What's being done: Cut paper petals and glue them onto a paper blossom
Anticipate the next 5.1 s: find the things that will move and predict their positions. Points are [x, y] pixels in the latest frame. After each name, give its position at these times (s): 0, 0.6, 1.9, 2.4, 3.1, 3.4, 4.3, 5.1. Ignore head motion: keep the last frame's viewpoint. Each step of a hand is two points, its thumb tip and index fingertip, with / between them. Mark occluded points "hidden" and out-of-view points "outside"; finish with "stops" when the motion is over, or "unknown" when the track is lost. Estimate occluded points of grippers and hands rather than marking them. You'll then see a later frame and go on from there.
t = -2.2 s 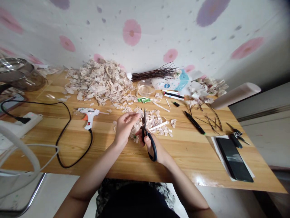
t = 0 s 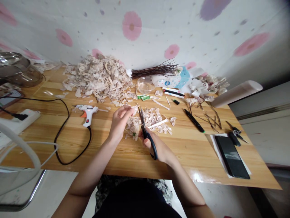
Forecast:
black scissors: [145, 131] [146, 131] [147, 132] [147, 131] [150, 129] [161, 122] [152, 128] [149, 132]
pale paper petal: [135, 109] [136, 111] [138, 114] [138, 114] [137, 112] [148, 123] [141, 114] [142, 115]
left hand: [134, 109]/[132, 110] [138, 113]/[136, 115] [139, 113]/[136, 115] [141, 114]/[137, 115] [138, 112]/[136, 114] [149, 125]/[145, 123] [143, 115]/[139, 115] [145, 118]/[141, 117]
right hand: [144, 140]/[141, 139] [144, 139]/[142, 139] [147, 141]/[142, 140] [147, 139]/[144, 141] [149, 133]/[145, 137] [150, 124]/[150, 124] [154, 134]/[144, 136] [155, 137]/[146, 144]

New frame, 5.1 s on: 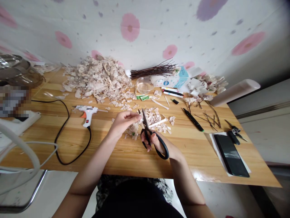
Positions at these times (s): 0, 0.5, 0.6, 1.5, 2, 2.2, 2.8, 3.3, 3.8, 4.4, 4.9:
black scissors: [148, 131] [147, 130] [147, 130] [160, 117] [164, 118] [162, 119] [157, 124] [158, 123] [157, 123] [160, 119] [146, 131]
pale paper petal: [141, 115] [140, 116] [140, 116] [149, 123] [150, 123] [149, 125] [148, 125] [148, 125] [148, 124] [146, 119] [139, 113]
left hand: [143, 117]/[140, 117] [143, 116]/[139, 116] [142, 116]/[139, 116] [147, 123]/[148, 123] [152, 126]/[148, 121] [149, 124]/[148, 124] [146, 124]/[145, 125] [146, 123]/[146, 123] [145, 123]/[147, 124] [146, 119]/[144, 120] [141, 114]/[136, 115]
right hand: [153, 135]/[145, 143] [150, 134]/[146, 143] [148, 134]/[146, 143] [152, 121]/[149, 126] [151, 121]/[153, 124] [150, 122]/[153, 124] [149, 125]/[151, 126] [149, 124]/[151, 126] [149, 124]/[152, 127] [154, 121]/[149, 123] [145, 137]/[137, 135]

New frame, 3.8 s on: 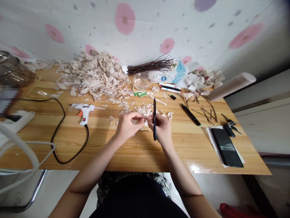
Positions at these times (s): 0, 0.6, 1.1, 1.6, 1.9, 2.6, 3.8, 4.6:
black scissors: [155, 119] [158, 114] [143, 127] [142, 127] [142, 128] [142, 126] [168, 124] [188, 133]
pale paper petal: [145, 121] [143, 115] [136, 109] [137, 110] [138, 110] [135, 108] [139, 111] [151, 152]
left hand: [143, 119]/[144, 120] [144, 115]/[142, 116] [138, 110]/[133, 111] [139, 112]/[134, 112] [139, 111]/[134, 113] [137, 109]/[132, 108] [141, 112]/[140, 110] [149, 147]/[154, 153]
right hand: [146, 120]/[150, 123] [151, 117]/[147, 119] [142, 133]/[134, 132] [142, 132]/[134, 135] [142, 131]/[135, 136] [140, 128]/[140, 137] [160, 122]/[161, 129] [184, 132]/[188, 130]

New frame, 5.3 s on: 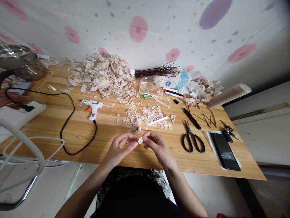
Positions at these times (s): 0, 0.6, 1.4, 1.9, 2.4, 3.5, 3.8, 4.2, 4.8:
pale paper petal: [140, 140] [140, 145] [138, 144] [120, 134] [88, 115] [98, 120] [104, 123] stops
white hot glue gun: [94, 107] [94, 107] [94, 107] [94, 107] [93, 106] [127, 134] [128, 137] stops
left hand: [137, 142]/[138, 141] [140, 143]/[138, 147] [138, 142]/[136, 145] [117, 134]/[115, 134] [86, 113]/[89, 115] [96, 120]/[100, 120] [103, 122]/[104, 125] stops
right hand: [143, 137]/[143, 141] [143, 142]/[141, 144] [141, 142]/[140, 147] [129, 128]/[124, 135] [89, 113]/[92, 112] [119, 144]/[116, 139] [121, 148]/[118, 146] [122, 148]/[119, 146] [122, 149]/[120, 149]

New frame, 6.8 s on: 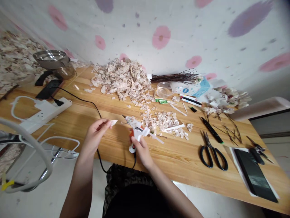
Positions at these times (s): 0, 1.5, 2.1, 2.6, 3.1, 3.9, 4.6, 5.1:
pale paper petal: [114, 122] [147, 136] [157, 136] [154, 135] [160, 137] [161, 142] [160, 140] [168, 138]
white hot glue gun: [137, 128] [114, 106] stops
paper blossom with green center: hidden [175, 134] [171, 134] [166, 137] [169, 134] [169, 147] [174, 139] [176, 138]
left hand: [112, 122]/[112, 123] [146, 134]/[143, 135] [157, 134]/[154, 135] [156, 135]/[154, 135] [162, 136]/[160, 136] [161, 140]/[160, 142] [162, 138]/[159, 143] [169, 137]/[166, 143]
right hand: [131, 137]/[129, 133] [170, 135]/[170, 135] [167, 136]/[169, 137] [165, 138]/[166, 140] [164, 138]/[163, 139] [163, 144]/[163, 146] [164, 141]/[164, 141] [164, 141]/[164, 142]

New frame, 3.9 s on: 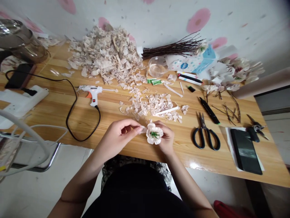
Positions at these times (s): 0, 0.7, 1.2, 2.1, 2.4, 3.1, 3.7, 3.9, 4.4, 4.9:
pale paper petal: [143, 130] [143, 128] [151, 126] [151, 125] [150, 125] [149, 125] hidden hidden hidden hidden
paper blossom with green center: [154, 134] [160, 125] [162, 124] [158, 126] [157, 127] [156, 128] [148, 117] [149, 117] [150, 119] [150, 123]
left hand: [143, 128]/[143, 130] [144, 126]/[142, 131] [152, 124]/[149, 131] [152, 124]/[152, 128] [150, 124]/[150, 129] [149, 123]/[147, 129] [143, 119]/[143, 114] [146, 119]/[147, 115] [144, 122]/[146, 121] [141, 125]/[142, 126]
right hand: [149, 131]/[148, 133] [149, 128]/[150, 128] [150, 128]/[150, 129] [148, 128]/[150, 129] [149, 128]/[152, 131] [149, 129]/[152, 132] [148, 127]/[149, 129] [148, 127]/[148, 129] [146, 129]/[147, 130] [144, 131]/[147, 132]

